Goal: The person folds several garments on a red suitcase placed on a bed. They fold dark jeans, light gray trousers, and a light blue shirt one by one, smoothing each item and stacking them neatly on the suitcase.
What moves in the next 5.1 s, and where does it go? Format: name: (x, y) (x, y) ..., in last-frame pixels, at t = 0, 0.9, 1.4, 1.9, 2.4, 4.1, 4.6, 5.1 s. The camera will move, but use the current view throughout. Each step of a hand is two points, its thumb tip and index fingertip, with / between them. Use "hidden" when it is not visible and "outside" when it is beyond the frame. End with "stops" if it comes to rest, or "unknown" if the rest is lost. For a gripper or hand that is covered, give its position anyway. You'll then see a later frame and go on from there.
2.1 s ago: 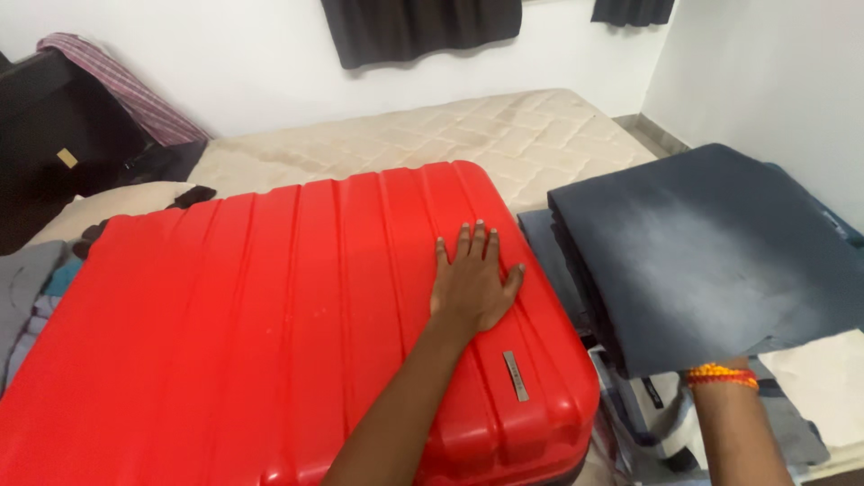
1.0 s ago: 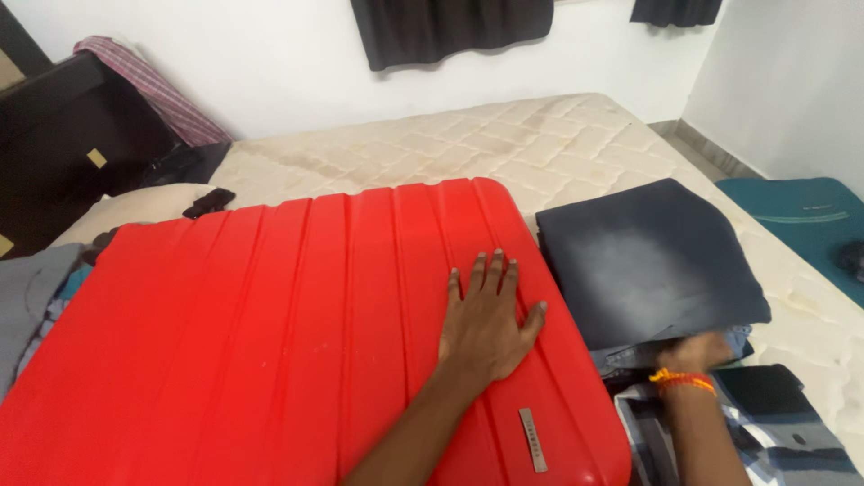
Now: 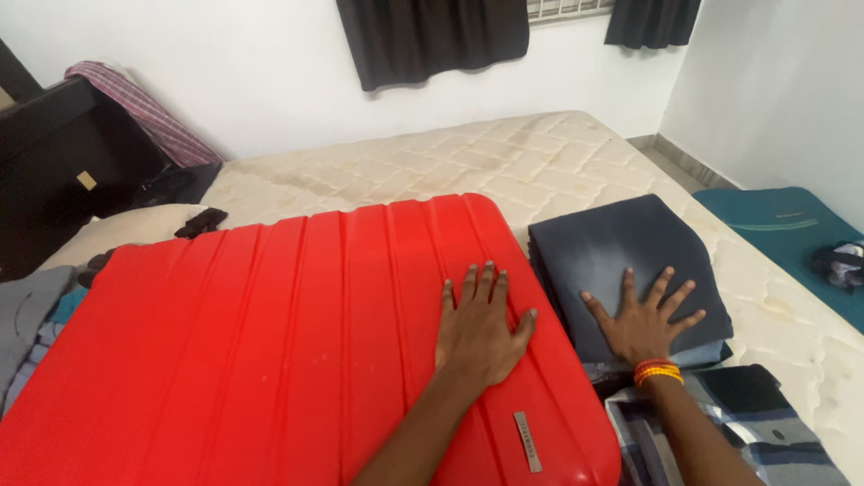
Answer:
light gray cargo trousers: (27, 321) (27, 321) (27, 321) (27, 321) (27, 321) outside (88, 320) (231, 241)
left hand: (532, 313)/(498, 271) (495, 325)/(471, 297) (253, 316)/(297, 301) outside/(92, 373) outside outside outside outside
right hand: (586, 298)/(629, 269) (590, 359)/(585, 339) (593, 307)/(534, 287) (408, 322)/(369, 306) (177, 343)/(163, 336) outside unknown

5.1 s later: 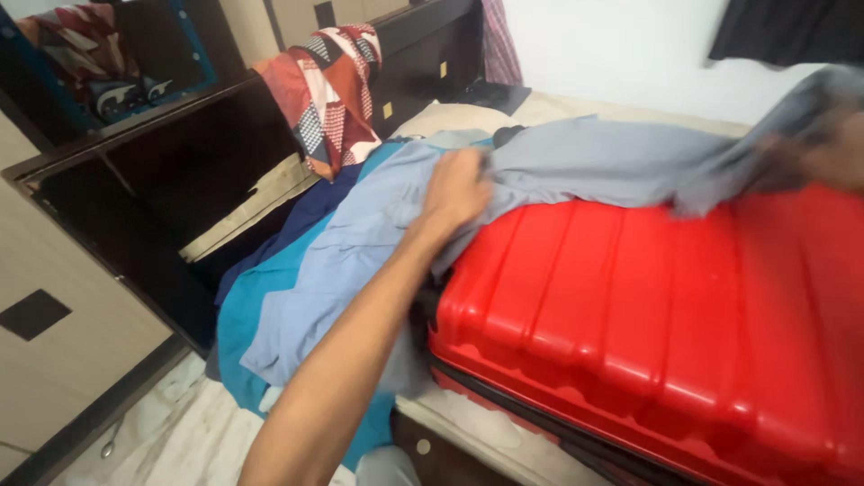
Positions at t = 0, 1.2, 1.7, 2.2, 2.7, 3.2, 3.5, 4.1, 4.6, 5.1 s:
light gray cargo trousers: (581, 165) (848, 333) outside (791, 333) (765, 318) (767, 300) (811, 312) (820, 328) outside (779, 325)
left hand: (480, 177)/(484, 159) (659, 280)/(605, 260) (648, 282)/(634, 259) (511, 242)/(509, 220) (694, 279)/(672, 247) (711, 307)/(677, 253) (676, 298)/(684, 281) (694, 301)/(701, 281) (688, 279)/(699, 272) (641, 177)/(669, 148)

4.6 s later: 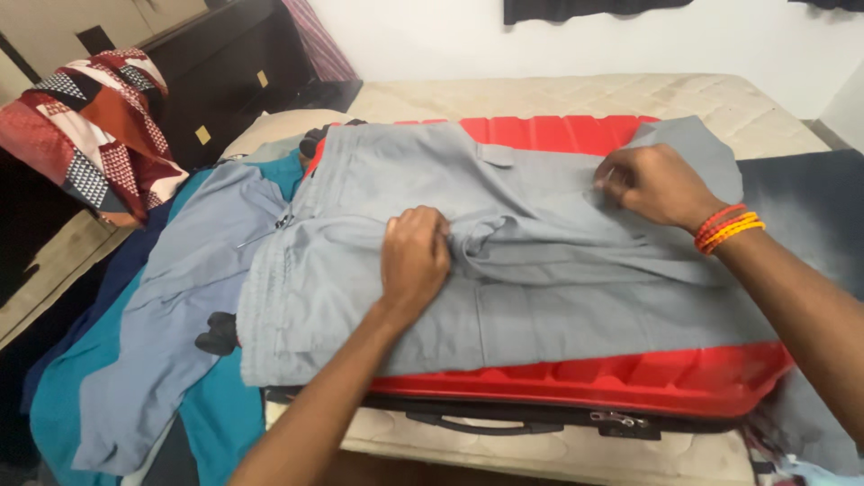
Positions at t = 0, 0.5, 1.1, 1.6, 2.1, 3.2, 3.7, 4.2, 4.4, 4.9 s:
light gray cargo trousers: (499, 250) (504, 266) (499, 265) (480, 234) (464, 240) (467, 239) (449, 259) (466, 262) (472, 245) (486, 236)
left hand: (436, 230)/(441, 222) (410, 146)/(425, 114) (380, 166)/(377, 148) (378, 162)/(352, 162) (364, 190)/(350, 168) (277, 248)/(212, 258) (246, 240)/(214, 225) (449, 231)/(445, 202) (445, 191)/(428, 167) (430, 165)/(413, 163)
right hand: (606, 186)/(602, 183) (657, 181)/(633, 149) (724, 158)/(727, 152) (610, 158)/(625, 135) (612, 167)/(630, 139) (717, 249)/(722, 244) (683, 293)/(694, 230) (812, 269)/(804, 239) (782, 257)/(789, 229) (785, 279)/(779, 273)

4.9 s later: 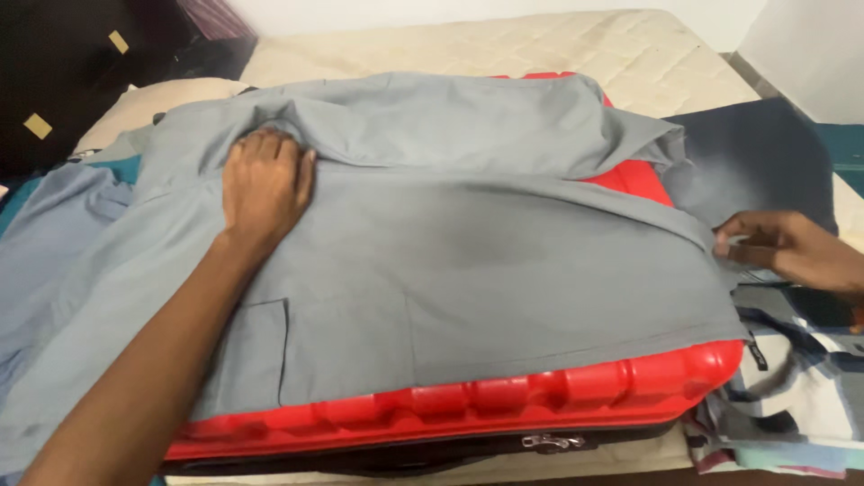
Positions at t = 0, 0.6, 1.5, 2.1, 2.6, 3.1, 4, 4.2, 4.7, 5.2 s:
light gray cargo trousers: (405, 236) (420, 261) (409, 249) (438, 217) (443, 207) (418, 219) (415, 260) (422, 246) (439, 293) (399, 308)
left hand: (319, 158)/(298, 156) (431, 263)/(405, 206) (435, 212)/(418, 194) (479, 85)/(474, 59) (439, 79)/(436, 53) (311, 100)/(284, 52) (223, 298)/(222, 249) (188, 255)/(202, 217) (152, 384)/(162, 342) (201, 405)/(197, 366)
right hand: (729, 250)/(722, 242) (657, 267)/(665, 227) (649, 85)/(661, 78) (623, 29)/(625, 28) (672, 54)/(717, 10) (709, 59)/(712, 38) (750, 245)/(748, 215) (801, 227)/(802, 206) (807, 348)/(800, 306) (637, 328)/(637, 302)

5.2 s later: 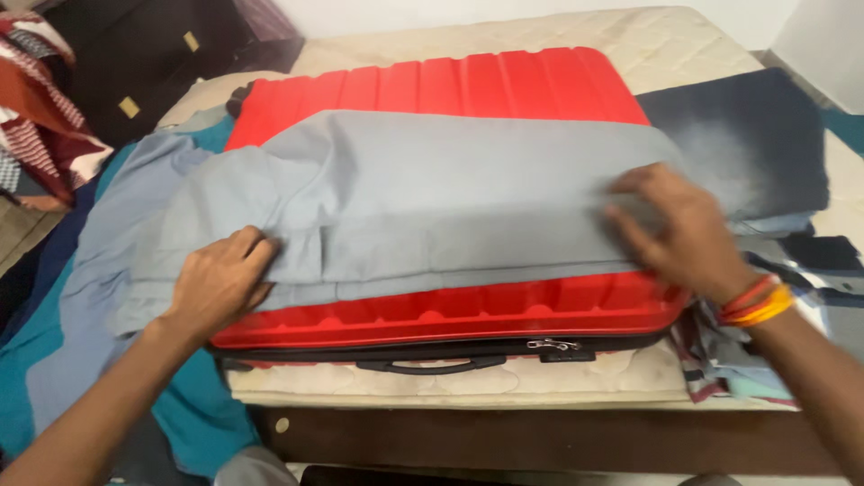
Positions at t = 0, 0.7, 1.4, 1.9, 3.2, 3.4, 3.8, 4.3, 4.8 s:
light gray cargo trousers: (425, 205) (422, 205) (440, 183) (514, 183) (488, 186) (491, 183) (491, 189) (489, 197) (481, 198)
left hand: (271, 286)/(271, 251) (290, 313)/(284, 281) (204, 261)/(217, 225) (232, 266)/(206, 260) (265, 161)/(226, 112) (290, 171)/(236, 126) (299, 185)/(238, 145) (297, 184)/(236, 148) (304, 188)/(248, 156)
right hand: (614, 216)/(615, 198) (501, 268)/(515, 244) (602, 224)/(574, 195) (660, 205)/(648, 171) (420, 115)/(424, 108) (425, 68)/(438, 62) (389, 76)/(440, 97) (420, 84)/(417, 77) (378, 78)/(394, 60)

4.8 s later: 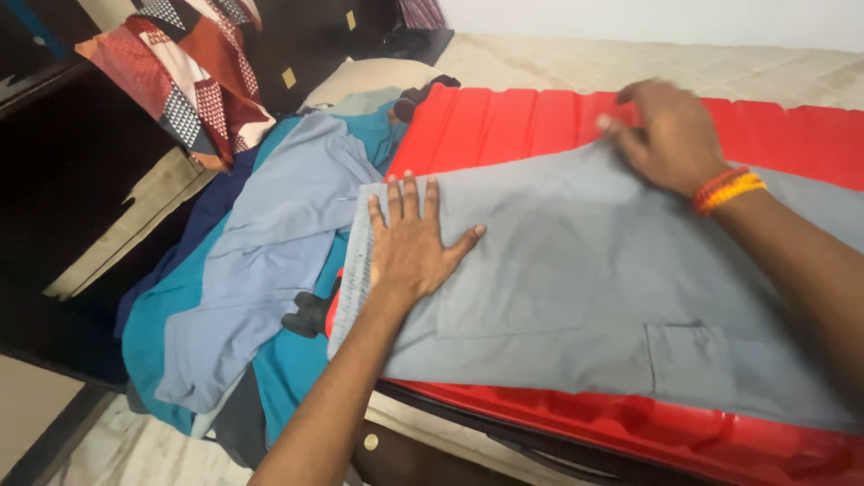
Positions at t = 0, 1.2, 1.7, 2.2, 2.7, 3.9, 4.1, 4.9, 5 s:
light gray cargo trousers: (655, 277) (660, 265) (602, 249) (580, 228) (565, 222) stops
left hand: (484, 232)/(428, 179) (439, 182)/(401, 173) (406, 149)/(357, 118) (475, 168)/(453, 153) (461, 197)/(432, 159) (780, 275)/(729, 208) outside outside outside
right hand: (604, 126)/(624, 108) (687, 296)/(682, 233) (596, 260)/(608, 204) (540, 236)/(561, 184) (488, 226)/(518, 178) outside outside outside outside

